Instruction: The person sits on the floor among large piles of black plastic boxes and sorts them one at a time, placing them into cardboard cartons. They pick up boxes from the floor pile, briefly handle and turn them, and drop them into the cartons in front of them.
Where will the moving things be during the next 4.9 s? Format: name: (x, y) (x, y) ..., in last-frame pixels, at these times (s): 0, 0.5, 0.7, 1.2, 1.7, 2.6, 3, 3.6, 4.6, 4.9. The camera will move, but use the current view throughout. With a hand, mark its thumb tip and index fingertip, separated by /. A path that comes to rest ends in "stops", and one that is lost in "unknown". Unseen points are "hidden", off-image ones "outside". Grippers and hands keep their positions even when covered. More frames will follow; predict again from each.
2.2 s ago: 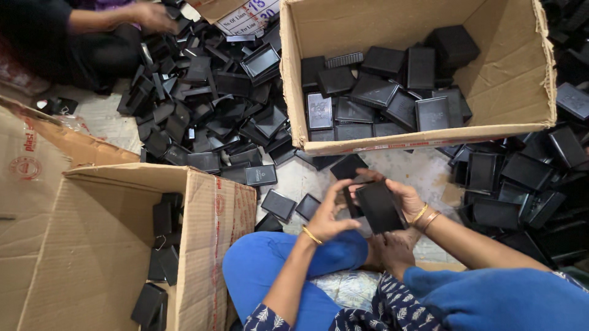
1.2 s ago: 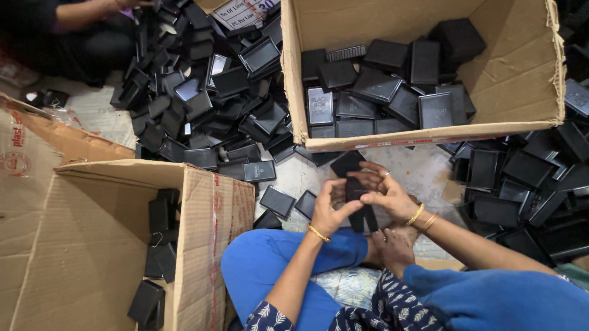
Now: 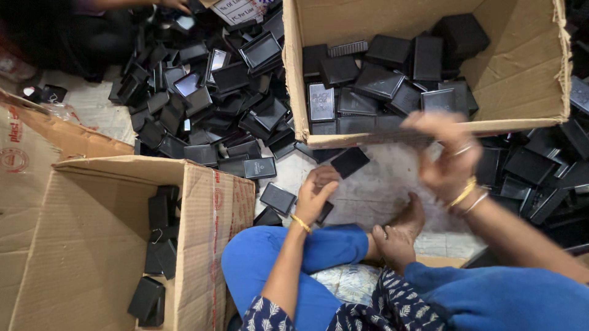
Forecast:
black plastic box: (392, 125) (425, 68) stops
black plastic box: (322, 211) (312, 192) (314, 193) (370, 192) (370, 177) (372, 188) (373, 185) (370, 186) (376, 172) (368, 179)
black plastic box half: (277, 199) (277, 199) (277, 199) (277, 199) (279, 189) (335, 202) (336, 205) (359, 195) hidden hidden
left hand: (335, 187)/(330, 171) (334, 202)/(332, 184) (331, 204)/(326, 187) (382, 213)/(365, 175) (313, 203)/(295, 180) (339, 219)/(329, 183) (326, 213)/(332, 186) (365, 208)/(364, 176) (364, 189)/(360, 170) (342, 193)/(343, 176)
right hand: (421, 143)/(420, 127) (365, 195)/(357, 183) (370, 195)/(365, 183) (371, 187)/(363, 179) (376, 189)/(378, 172) (379, 197)/(377, 166) (381, 192)/(382, 162) (381, 194)/(381, 161) (401, 162)/(386, 163) (385, 187)/(382, 171)

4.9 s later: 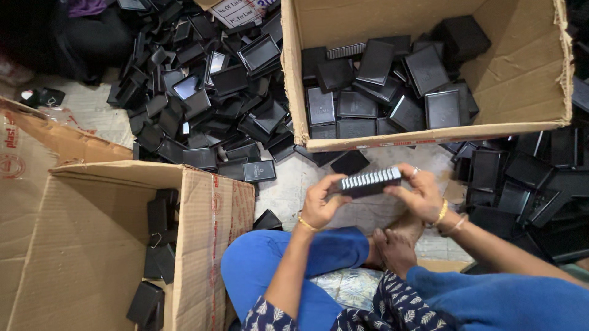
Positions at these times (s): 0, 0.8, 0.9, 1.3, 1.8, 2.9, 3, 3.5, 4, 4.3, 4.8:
black plastic box: (368, 182) (430, 35) stops
black plastic box with logo: (260, 171) (260, 171) (263, 175) (283, 180) (346, 195) (362, 206) (361, 205) (362, 208) (367, 185) (357, 186) (479, 37)
left hand: (343, 196)/(343, 178) (269, 180)/(262, 150) (271, 175)/(266, 145) (292, 192)/(281, 168) (337, 236)/(342, 207) (365, 220)/(351, 179) (364, 219)/(351, 179) (363, 223)/(358, 183) (350, 199)/(347, 179) (341, 198)/(338, 181) (299, 213)/(285, 190)
right hand: (385, 190)/(382, 173) (381, 207)/(370, 189) (382, 207)/(371, 190) (381, 212)/(371, 197) (376, 204)/(376, 183) (370, 216)/(363, 183) (369, 216)/(363, 182) (369, 217)/(362, 185) (386, 181)/(377, 172) (379, 193)/(379, 176) (406, 151)/(429, 132)

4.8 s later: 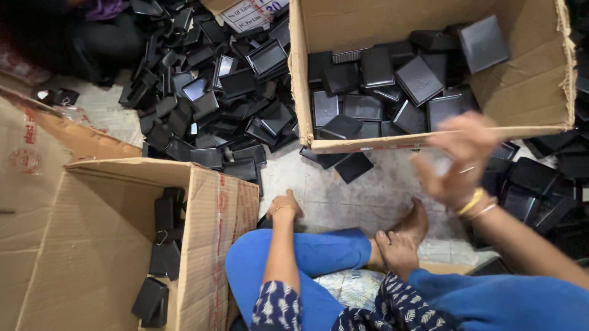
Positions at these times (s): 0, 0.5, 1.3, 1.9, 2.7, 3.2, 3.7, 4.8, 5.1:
black plastic box with logo: (483, 43) (479, 65) stops
black plastic box: hidden (267, 220) (299, 187) (373, 220) (389, 213) (383, 210) (378, 234) (380, 215) (382, 217)
black plastic box half: hidden hidden hidden hidden hidden (298, 189) (358, 219) hidden hidden
left hand: (302, 215)/(289, 192) (293, 209)/(282, 194) (316, 192)/(320, 175) (370, 207)/(368, 191) (292, 158)/(284, 133) (322, 187)/(319, 191) (355, 221)/(359, 204) (378, 244)/(375, 193) (373, 245)/(376, 197)
right hand: (409, 154)/(432, 136) (385, 187)/(382, 175) (379, 200)/(375, 189) (374, 224)/(366, 192) (389, 213)/(384, 187) (385, 212)/(381, 184) (381, 233)/(365, 209) (390, 197)/(374, 199) (393, 196)/(376, 201)

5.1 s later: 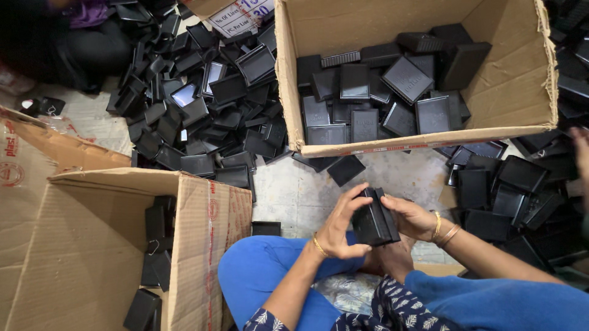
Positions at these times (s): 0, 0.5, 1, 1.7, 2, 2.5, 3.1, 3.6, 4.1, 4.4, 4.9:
black plastic box: (375, 218) (376, 211) (367, 193) (469, 32) (459, 33) stops
black plastic box: (345, 170) (345, 170) (345, 170) (345, 170) (345, 170) (361, 183) (388, 195) (390, 198) (385, 201) (383, 202) (385, 206)
black plastic box half: hidden hidden hidden hidden hidden hidden hidden hidden (284, 163) (291, 178) (298, 181)
left hand: (367, 248)/(368, 199) (373, 242)/(373, 196) (350, 205)/(345, 188) (320, 182)/(315, 170) (342, 203)/(340, 177) (360, 204)/(356, 199) (294, 171)/(295, 167) (289, 167)/(278, 137) (296, 185)/(292, 170) (304, 187)/(291, 167) (312, 196)/(294, 165)
right hand: (386, 197)/(369, 203) (389, 191)/(369, 195) (385, 191)/(376, 180) (408, 162)/(426, 139) (400, 180)/(405, 162) (385, 191)/(389, 169) (393, 176)/(384, 162) (397, 176)/(378, 174) (393, 176)/(373, 177) (389, 178)/(369, 179) (388, 185)/(369, 183)

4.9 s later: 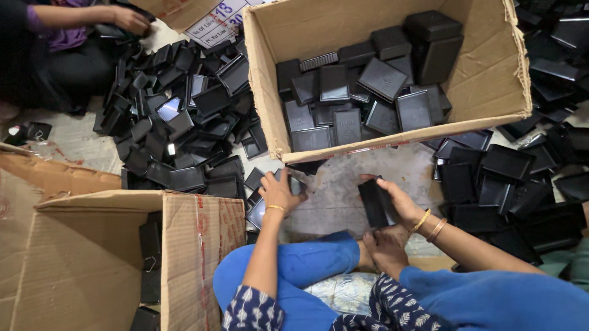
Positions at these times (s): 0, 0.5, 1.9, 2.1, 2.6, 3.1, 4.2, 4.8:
black plastic box: (377, 203) (360, 218) (389, 81) stops
black plastic box half: (291, 184) (349, 221) hidden hidden hidden hidden hidden hidden
black plastic box: hidden (290, 189) (290, 189) (292, 187) (316, 197) (327, 202) (330, 198) (330, 193)
left hand: (306, 198)/(286, 169) (367, 247)/(350, 195) (294, 188)/(282, 171) (298, 201)/(290, 181) (321, 207)/(317, 180) (323, 219)/(309, 209) (320, 214)/(310, 209) (316, 206)/(315, 195)
right hand: (379, 181)/(361, 180) (365, 195)/(349, 205) (383, 189)/(377, 177) (407, 185)/(410, 168) (433, 193)/(436, 180) (426, 192)/(434, 175) (468, 187)/(468, 157) (408, 174)/(419, 168)

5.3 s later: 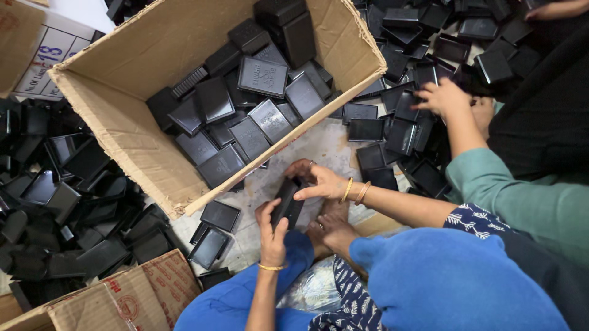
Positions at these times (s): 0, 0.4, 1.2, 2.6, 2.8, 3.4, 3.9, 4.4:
black plastic box: (287, 203) (290, 205) (276, 208) (321, 83) stops
black plastic box half: (360, 113) (360, 113) (360, 113) (360, 113) (364, 127) (335, 129) (305, 158) (300, 169)
black plastic box half: (209, 247) (209, 247) (209, 247) (205, 249) (218, 220) (258, 195) (275, 186) (269, 195)
left hand: (286, 220)/(278, 201) (289, 223)/(279, 202) (274, 221)/(260, 210) (222, 224)/(209, 206) (241, 222)/(216, 208) (262, 208)/(244, 199) (290, 216)/(286, 192) (274, 210)/(269, 203)
right hand: (298, 199)/(288, 172) (295, 202)/(282, 179) (295, 204)/(284, 185) (345, 148)/(343, 111) (355, 148)/(349, 121) (329, 149)/(325, 119) (309, 166)/(301, 143) (303, 173)/(290, 156)

